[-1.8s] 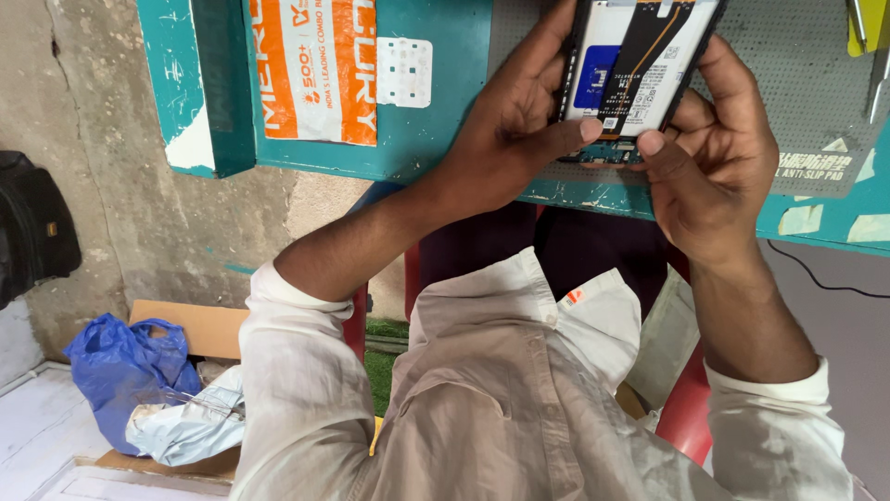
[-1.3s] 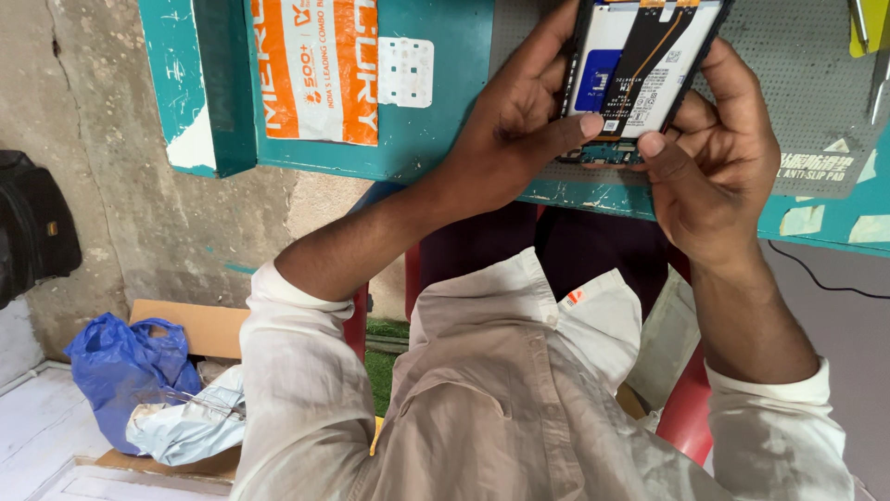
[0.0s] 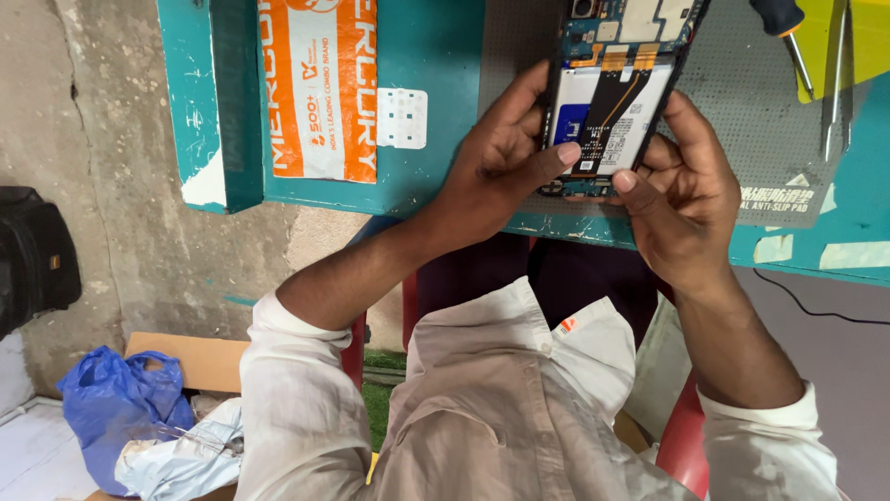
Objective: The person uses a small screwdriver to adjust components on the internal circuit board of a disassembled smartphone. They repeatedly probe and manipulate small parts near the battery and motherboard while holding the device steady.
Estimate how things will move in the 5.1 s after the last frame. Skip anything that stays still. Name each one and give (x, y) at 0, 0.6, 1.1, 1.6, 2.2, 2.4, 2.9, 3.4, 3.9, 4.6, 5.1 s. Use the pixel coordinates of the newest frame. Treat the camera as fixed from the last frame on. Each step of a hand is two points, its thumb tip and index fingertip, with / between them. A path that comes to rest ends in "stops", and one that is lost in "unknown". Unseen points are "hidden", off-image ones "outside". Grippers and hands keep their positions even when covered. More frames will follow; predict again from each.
left hand: (574, 153)/(566, 63) (571, 145)/(578, 77) stops

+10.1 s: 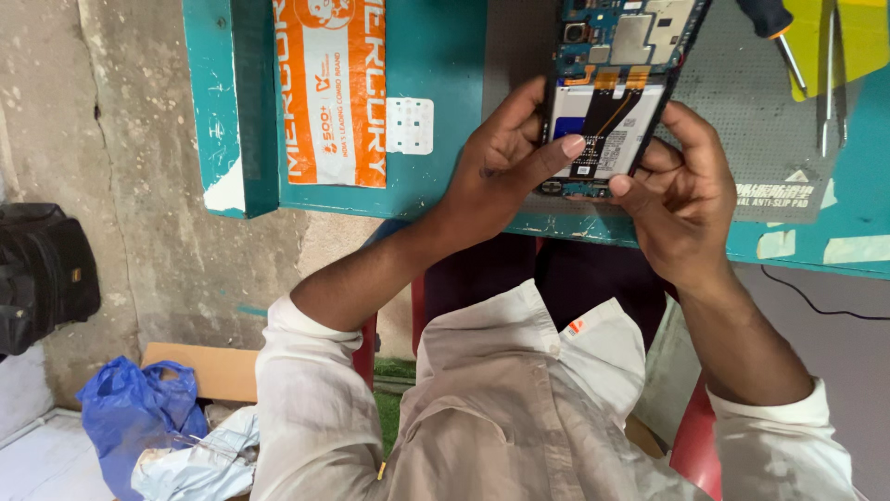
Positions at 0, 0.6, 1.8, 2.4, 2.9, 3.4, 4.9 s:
disassembled smartphone: (617, 89) (622, 115) (628, 178) (631, 184) (586, 187) (573, 197) (572, 218)
green and black handled brush tool: hidden outside outside outside outside hidden (671, 186)
left hand: (574, 147)/(579, 87) (578, 176)/(584, 103) (586, 217)/(604, 156) (586, 218)/(606, 161) (575, 185)/(585, 153) (580, 169)/(592, 158) (591, 208)/(581, 194)
right hand: (617, 179)/(653, 106) (619, 195)/(651, 125) (700, 155)/(690, 131) (708, 155)/(690, 135) (807, 136)/(799, 111) unknown

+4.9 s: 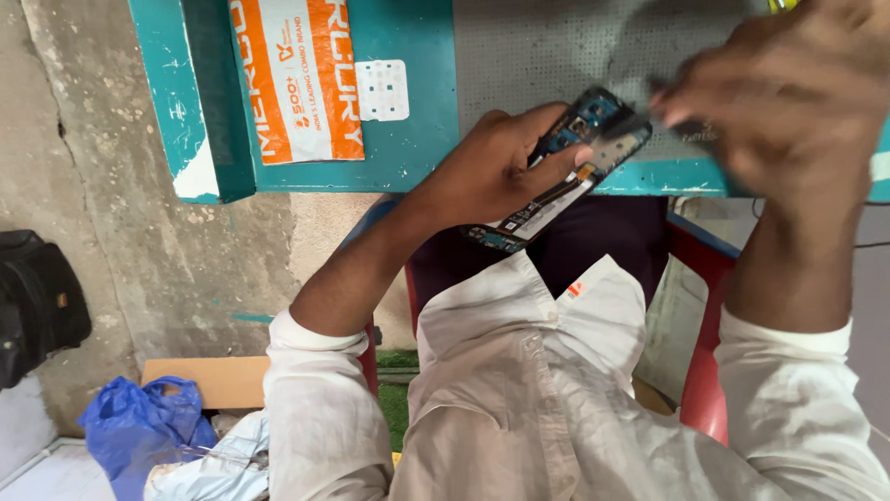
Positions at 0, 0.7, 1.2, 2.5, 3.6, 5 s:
disassembled smartphone: (563, 173) (566, 171) (562, 177) (563, 178) (564, 155) (565, 152)
green and black handled brush tool: (667, 114) (674, 121) (713, 145) (634, 134) (778, 95) (700, 91)
left hand: (583, 158)/(570, 146) (590, 156)/(573, 143) (583, 165)/(582, 143) (595, 165)/(592, 139) (575, 132)/(584, 113) (577, 129)/(580, 119)
right hand: (694, 120)/(667, 126) (670, 149)/(676, 130) (613, 157)/(654, 122) (643, 145)/(676, 124) (664, 117)/(708, 93) (695, 105)/(709, 85)

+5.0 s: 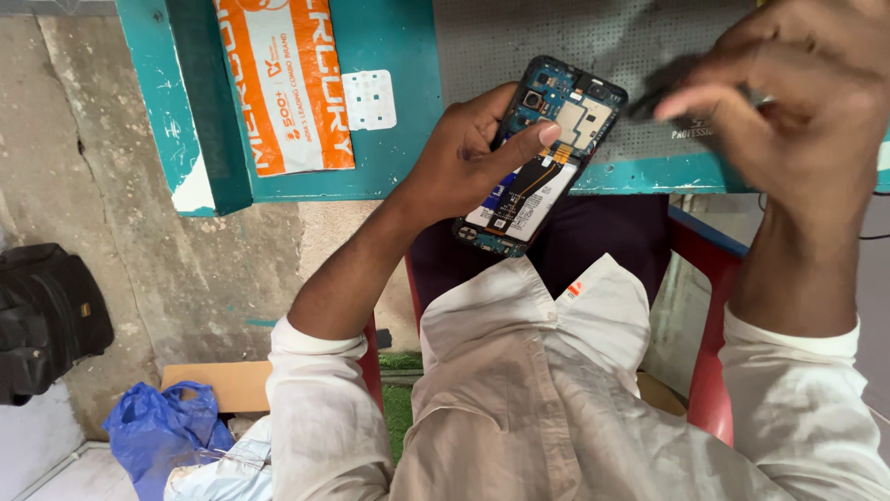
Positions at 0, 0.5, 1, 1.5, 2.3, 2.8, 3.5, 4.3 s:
disassembled smartphone: (542, 157) (548, 156) (534, 162) (528, 164) (524, 169) (537, 142) (531, 139) (538, 131)
green and black handled brush tool: (661, 95) (645, 84) (641, 118) (575, 92) (611, 120) (640, 113) (629, 108) (642, 188)
left hand: (550, 135)/(557, 124) (553, 136)/(559, 118) (521, 97)/(549, 125) (512, 100)/(555, 121) (517, 102)/(550, 127) (494, 83)/(551, 86) (493, 85)/(548, 73) (519, 97)/(508, 119)
right hand: (668, 106)/(681, 86) (636, 125)/(671, 95) (584, 135)/(593, 105) (548, 134)/(573, 106) (553, 140)/(573, 120) (559, 145)/(579, 121) (571, 116)/(592, 113) (555, 201)/(587, 195)

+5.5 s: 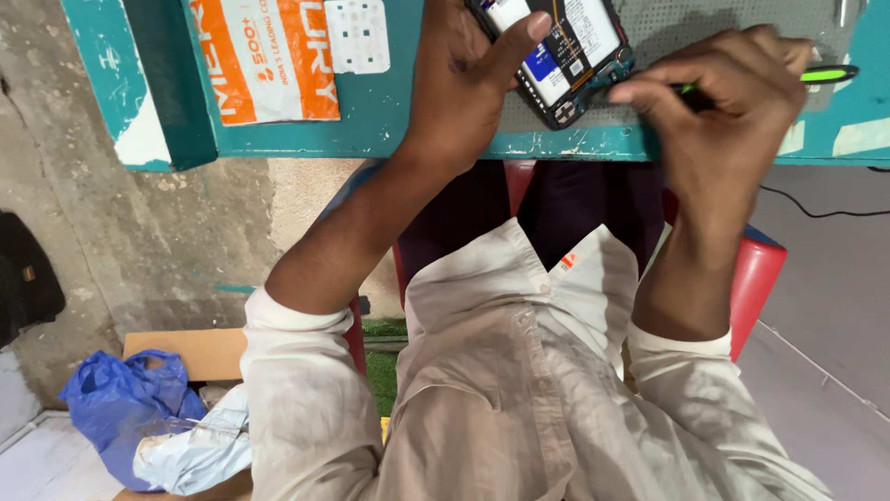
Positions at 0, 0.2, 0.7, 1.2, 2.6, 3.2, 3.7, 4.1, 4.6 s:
green and black handled brush tool: (702, 89) (718, 90) (749, 44) (712, 64) (729, 48) (721, 76) (702, 96) (693, 118) (675, 104)
left hand: (544, 12)/outside (538, 15)/outside (530, 14)/outside (526, 19)/outside (525, 25)/outside (534, 13)/outside stops
right hand: (630, 110)/(654, 89) (641, 107)/(665, 88) (652, 70)/(675, 50) (633, 78)/(669, 60) (618, 58)/(665, 44) (627, 80)/(650, 75) (610, 89)/(636, 83) (609, 97)/(634, 98) (595, 84)/(624, 85)

